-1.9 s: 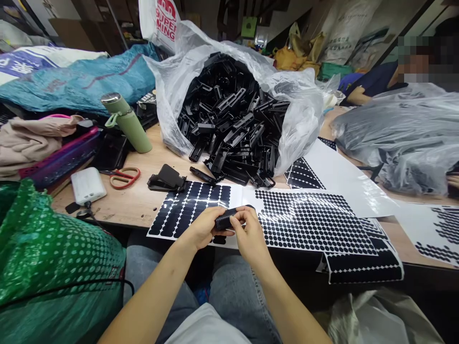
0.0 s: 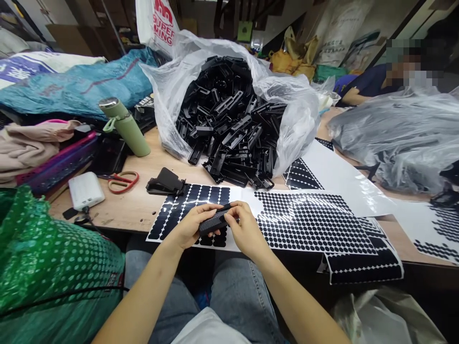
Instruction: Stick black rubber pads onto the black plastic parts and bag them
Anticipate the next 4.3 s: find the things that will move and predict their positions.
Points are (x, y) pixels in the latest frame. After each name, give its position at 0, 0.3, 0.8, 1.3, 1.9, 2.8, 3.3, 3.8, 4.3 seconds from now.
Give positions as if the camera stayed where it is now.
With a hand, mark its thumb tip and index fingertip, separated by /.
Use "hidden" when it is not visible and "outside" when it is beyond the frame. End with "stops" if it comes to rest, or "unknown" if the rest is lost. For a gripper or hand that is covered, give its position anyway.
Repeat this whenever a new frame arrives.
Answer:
black plastic part: (217, 221) (218, 222) (217, 214) (217, 214) (219, 223) (223, 228) (138, 207) hidden hidden
left hand: (218, 211)/(223, 206) (219, 212)/(224, 208) (214, 208)/(217, 204) (214, 208)/(217, 204) (217, 213)/(224, 211) (220, 218)/(227, 215) (137, 216)/(140, 202) (175, 189)/(177, 181) unknown
right hand: (228, 213)/(227, 219) (227, 215)/(226, 220) (234, 226)/(238, 223) (235, 225)/(236, 225) (242, 215)/(244, 220) (246, 221)/(246, 226) (241, 219)/(249, 215) (241, 231)/(244, 234) (254, 205)/(253, 202)

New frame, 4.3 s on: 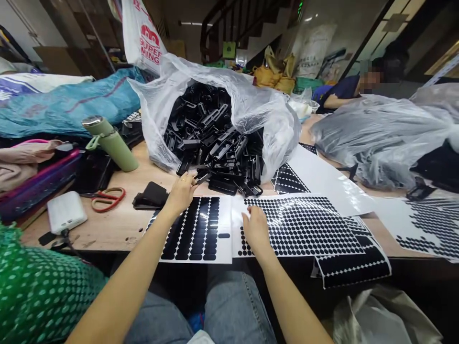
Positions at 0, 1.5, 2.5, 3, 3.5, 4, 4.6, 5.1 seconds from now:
black plastic part: hidden (204, 240) (208, 230) (209, 229) (202, 246) (207, 250) stops
right hand: (244, 215)/(243, 211) (215, 232)/(215, 238) (229, 239)/(227, 240) (228, 242)/(227, 240) (211, 243)/(211, 250) (216, 244)/(218, 252) stops

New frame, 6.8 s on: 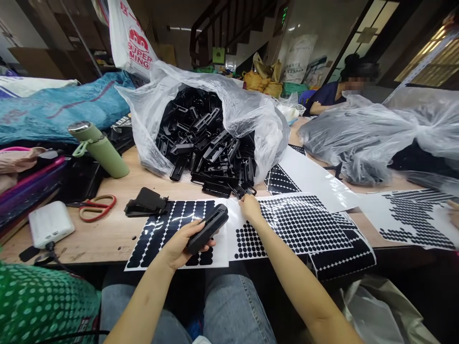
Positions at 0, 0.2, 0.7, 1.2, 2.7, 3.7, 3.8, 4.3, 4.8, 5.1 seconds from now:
black plastic part: (208, 228) (212, 229) (217, 237) (200, 238) (209, 244) (141, 255) outside hidden hidden hidden
black plastic part: (217, 189) (217, 189) (217, 189) (217, 189) (217, 189) (217, 189) (217, 189) (217, 189) (208, 208) (209, 226)
left hand: (208, 223)/(212, 221) (211, 222)/(215, 220) (217, 226)/(222, 226) (199, 229)/(202, 227) (209, 235)/(215, 232) (139, 264)/(145, 245) outside (198, 200)/(207, 193) (199, 202)/(198, 205) (197, 222)/(200, 216)
right hand: (242, 201)/(241, 202) (235, 209)/(233, 213) (226, 231)/(225, 236) (211, 202)/(215, 198) (228, 235)/(233, 239) (209, 241)/(221, 232) (201, 247)/(211, 236) (232, 247)/(236, 252) (247, 207)/(244, 207) (247, 208)/(246, 209)

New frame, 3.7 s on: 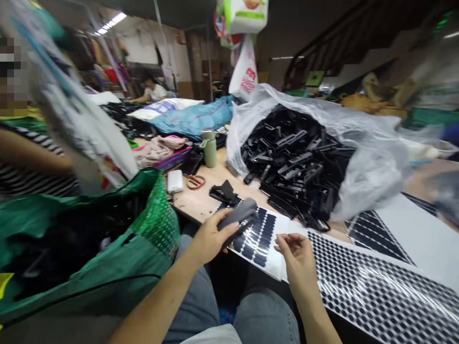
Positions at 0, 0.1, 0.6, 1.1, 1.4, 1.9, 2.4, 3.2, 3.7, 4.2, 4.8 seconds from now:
black plastic part: (238, 216) (176, 192) hidden hidden hidden hidden hidden hidden hidden hidden hidden
black plastic part: (283, 207) (283, 207) (283, 207) (270, 213) (266, 229) (264, 238) (264, 240) (263, 237) (265, 239) stops
oblong black rubber pad: hidden hidden hidden hidden hidden hidden hidden hidden (271, 221) (268, 232) hidden
left hand: (235, 221)/(234, 212) (186, 210)/(177, 192) (268, 202)/(277, 199) (270, 203)/(267, 205) (263, 219)/(266, 215) (267, 228)/(269, 227) (267, 229)/(269, 229) (264, 225)/(267, 225) (261, 228)/(266, 226) stops
right hand: (278, 237)/(288, 237) (270, 237)/(278, 235) (295, 256)/(295, 264) (313, 232)/(309, 231) (313, 234)/(311, 233) (284, 236)/(283, 240) (281, 239)/(280, 242) (276, 212)/(279, 211) (280, 222)/(279, 226) (273, 235)/(273, 239) (272, 235)/(272, 239)

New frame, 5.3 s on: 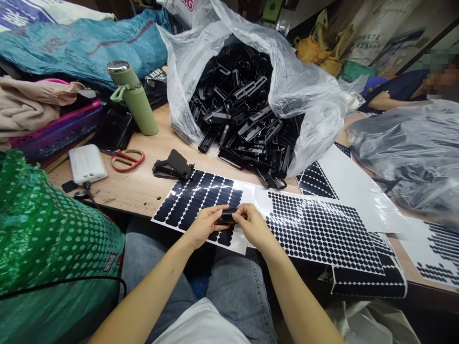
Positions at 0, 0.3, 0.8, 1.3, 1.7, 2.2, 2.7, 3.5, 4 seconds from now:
black plastic part: (227, 218) (228, 217) (228, 217) (227, 215) (232, 216) (227, 208) hidden hidden hidden
black plastic part: hidden hidden hidden hidden hidden hidden (252, 168) (240, 211) (236, 211)
left hand: (224, 210)/(230, 206) (224, 210)/(230, 206) (225, 209)/(230, 205) (231, 219)/(230, 205) (231, 218)/(229, 205) (220, 213)/(217, 201) unknown
right hand: (235, 214)/(236, 218) (235, 213)/(236, 218) (235, 213)/(235, 218) (235, 213)/(236, 216) (246, 213)/(246, 213) (247, 209)/(247, 207) (261, 169)/(259, 169) (270, 191)/(271, 192) (249, 206)/(248, 210)

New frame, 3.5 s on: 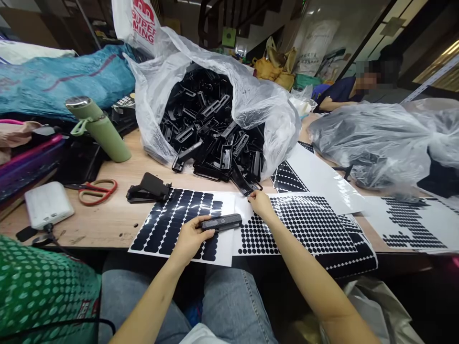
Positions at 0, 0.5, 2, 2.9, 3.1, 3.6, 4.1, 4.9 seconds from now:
black plastic part: (221, 223) (217, 224) (221, 217) (210, 228) (210, 228) (207, 230) (208, 231) (181, 229)
oblong black rubber pad: hidden hidden hidden hidden (212, 203) (211, 227) hidden hidden
left hand: (216, 230)/(211, 217) (216, 231)/(211, 217) (217, 225)/(211, 212) (211, 234)/(208, 220) (211, 235)/(208, 220) (211, 236)/(209, 222) (211, 237)/(209, 222) (170, 248)/(169, 228)
right hand: (249, 197)/(250, 198) (228, 216)/(228, 220) unknown

